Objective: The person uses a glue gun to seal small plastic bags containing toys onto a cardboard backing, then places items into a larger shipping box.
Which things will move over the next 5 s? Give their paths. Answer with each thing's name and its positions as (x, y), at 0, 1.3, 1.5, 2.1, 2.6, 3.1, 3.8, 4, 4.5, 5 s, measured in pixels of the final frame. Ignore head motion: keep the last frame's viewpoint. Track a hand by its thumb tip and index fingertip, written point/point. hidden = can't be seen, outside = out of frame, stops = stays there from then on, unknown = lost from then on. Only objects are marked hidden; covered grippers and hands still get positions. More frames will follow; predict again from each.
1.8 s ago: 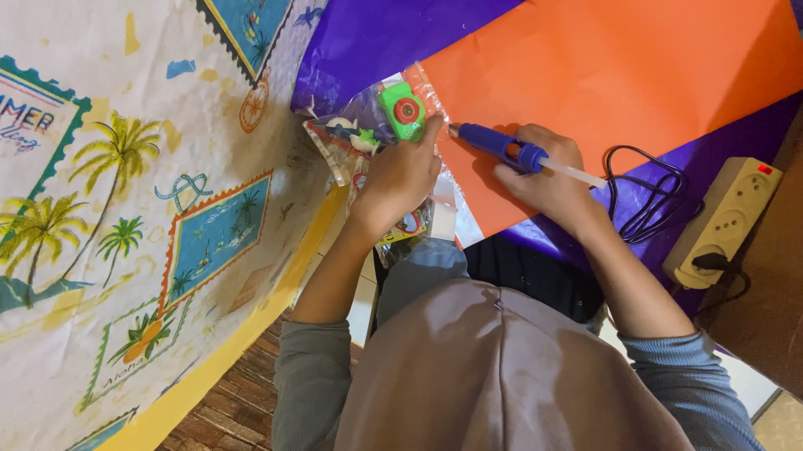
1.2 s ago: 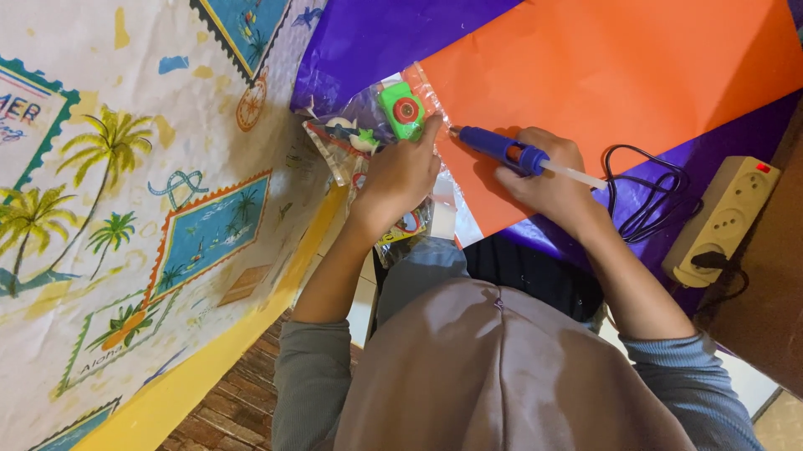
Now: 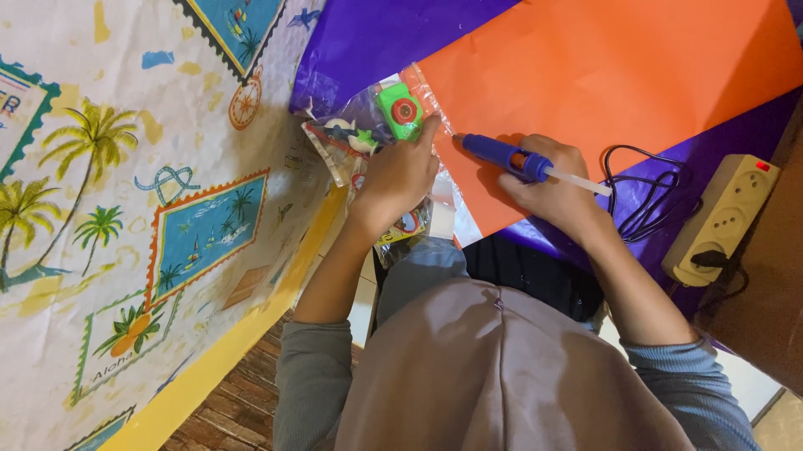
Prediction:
blue hot glue gun: (507, 155) (532, 144) (550, 131) (508, 126) (495, 134) (495, 132) (495, 132) (498, 130) stops
clear toy bag with white header: (417, 220) (419, 214) (416, 179) (437, 170) (438, 171) (434, 173) (419, 174) (417, 173) stops
left hand: (426, 156)/(434, 118) (422, 160)/(436, 136) (416, 146)/(429, 123) (431, 143)/(440, 130) (430, 144)/(444, 128) (423, 148)/(446, 126) (459, 161)/(447, 130) (452, 159)/(446, 129) (446, 166)/(439, 134) (449, 169)/(442, 128)
right hand: (506, 173)/(521, 166) (539, 170)/(541, 153) (523, 160)/(527, 159) (483, 162)/(498, 143) (486, 162)/(496, 146) (488, 161)/(498, 146) stops

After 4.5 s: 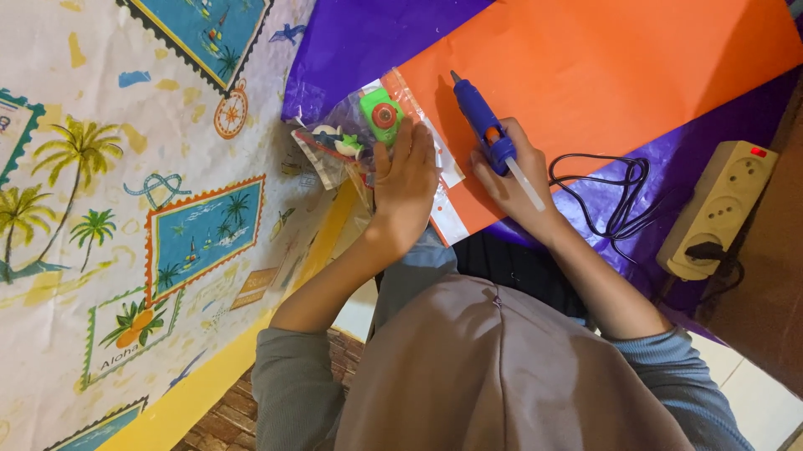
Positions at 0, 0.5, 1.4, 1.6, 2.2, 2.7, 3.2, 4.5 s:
blue hot glue gun: (484, 124) (484, 127) (485, 125) (484, 126) (485, 125) (484, 124) (503, 122) (483, 120)
right hand: (476, 152)/(484, 135) (476, 154)/(483, 141) (478, 153)/(484, 137) (478, 154)/(484, 138) (482, 152)/(487, 138) (479, 152)/(484, 139) (464, 151)/(481, 135) (443, 145)/(451, 157)

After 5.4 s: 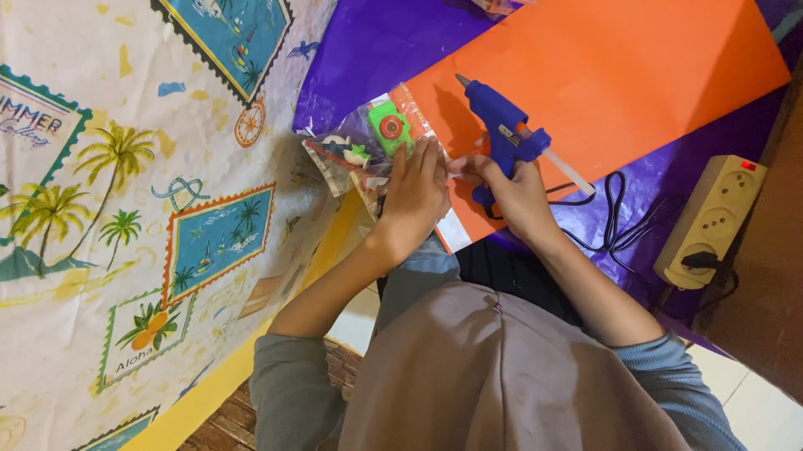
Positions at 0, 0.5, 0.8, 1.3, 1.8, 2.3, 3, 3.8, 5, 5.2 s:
blue hot glue gun: (504, 127) (531, 161) (531, 192) (498, 188) (488, 181) (486, 183) (485, 185) (490, 190) (514, 193) (517, 191)
left hand: (451, 182)/(440, 152) (441, 174)/(440, 145) (442, 166)/(441, 149) (442, 146)/(432, 153) (442, 147)/(435, 150) (444, 149)/(439, 150) (442, 150)/(438, 149) (446, 149)/(440, 148) (443, 177)/(444, 156) (442, 178)/(442, 157)
right hand: (468, 146)/(461, 157) (503, 182)/(511, 181) (511, 205)/(526, 208) (492, 203)/(504, 197) (480, 197)/(497, 190) (482, 196)/(499, 192) (482, 200)/(501, 193) (487, 205)/(506, 199) (506, 213)/(520, 195) (509, 211)/(523, 194)

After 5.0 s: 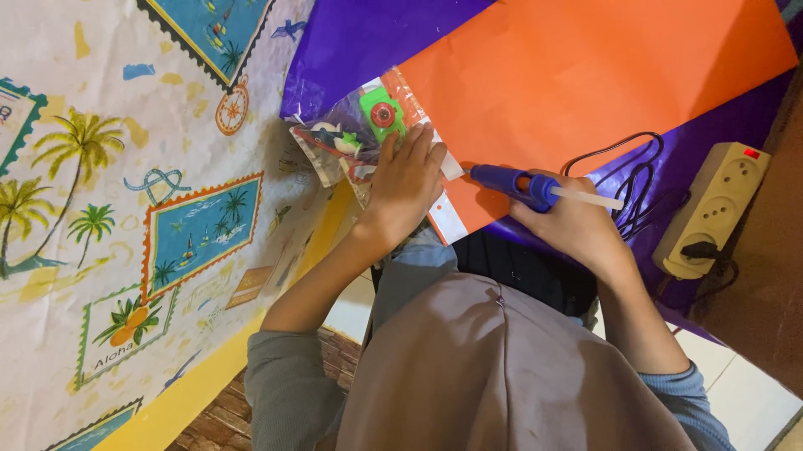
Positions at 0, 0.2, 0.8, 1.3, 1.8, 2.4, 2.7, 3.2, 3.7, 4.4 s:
blue hot glue gun: (514, 184) (517, 182) (523, 179) (527, 178) (527, 177) (530, 177) (528, 177) (528, 179) (530, 182) (535, 181)
left hand: (440, 167)/(441, 145) (439, 168)/(439, 146) (443, 171)/(443, 143) (441, 177)/(447, 130) (443, 179)/(452, 133) (443, 170)/(441, 169) (452, 170)/(429, 177) (460, 175)/(450, 159) (451, 166)/(455, 142) (444, 182)/(453, 145)
right hand: (506, 205)/(520, 186) (509, 203)/(524, 184) (514, 198)/(525, 180) (518, 198)/(531, 183) (520, 196)/(530, 183) (522, 196)/(530, 182) stops

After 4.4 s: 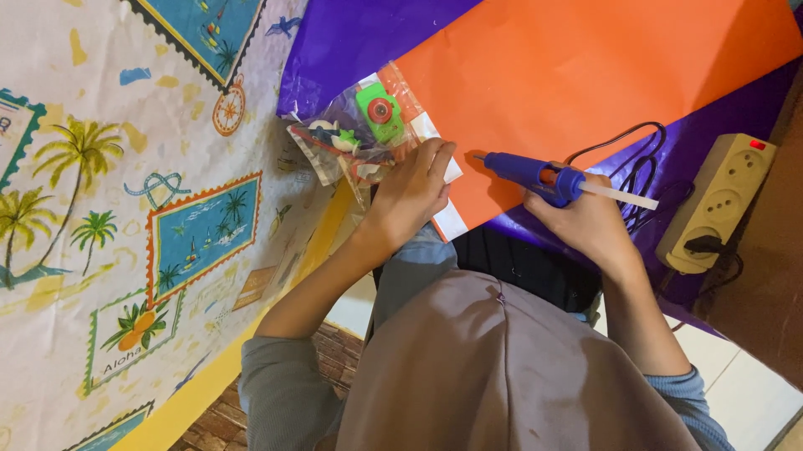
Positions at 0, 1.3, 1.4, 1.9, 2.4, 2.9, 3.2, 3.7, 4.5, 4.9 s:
blue hot glue gun: (534, 177) (524, 179) (520, 181) (497, 179) (496, 179) (500, 183) (502, 190) stops
left hand: (443, 179)/(451, 141) (440, 163)/(432, 164) (440, 162)/(430, 169) (441, 160)/(438, 163) (439, 156)/(440, 155) (444, 158)/(441, 159) (452, 176)/(444, 156) (448, 166)/(440, 163) (448, 167)/(446, 164) (448, 161)/(444, 172)
right hand: (526, 196)/(535, 180) (517, 200)/(530, 182) (510, 203)/(524, 184) (490, 200)/(501, 187) (491, 198)/(502, 188) (492, 199)/(507, 193) (496, 207)/(510, 200) stops

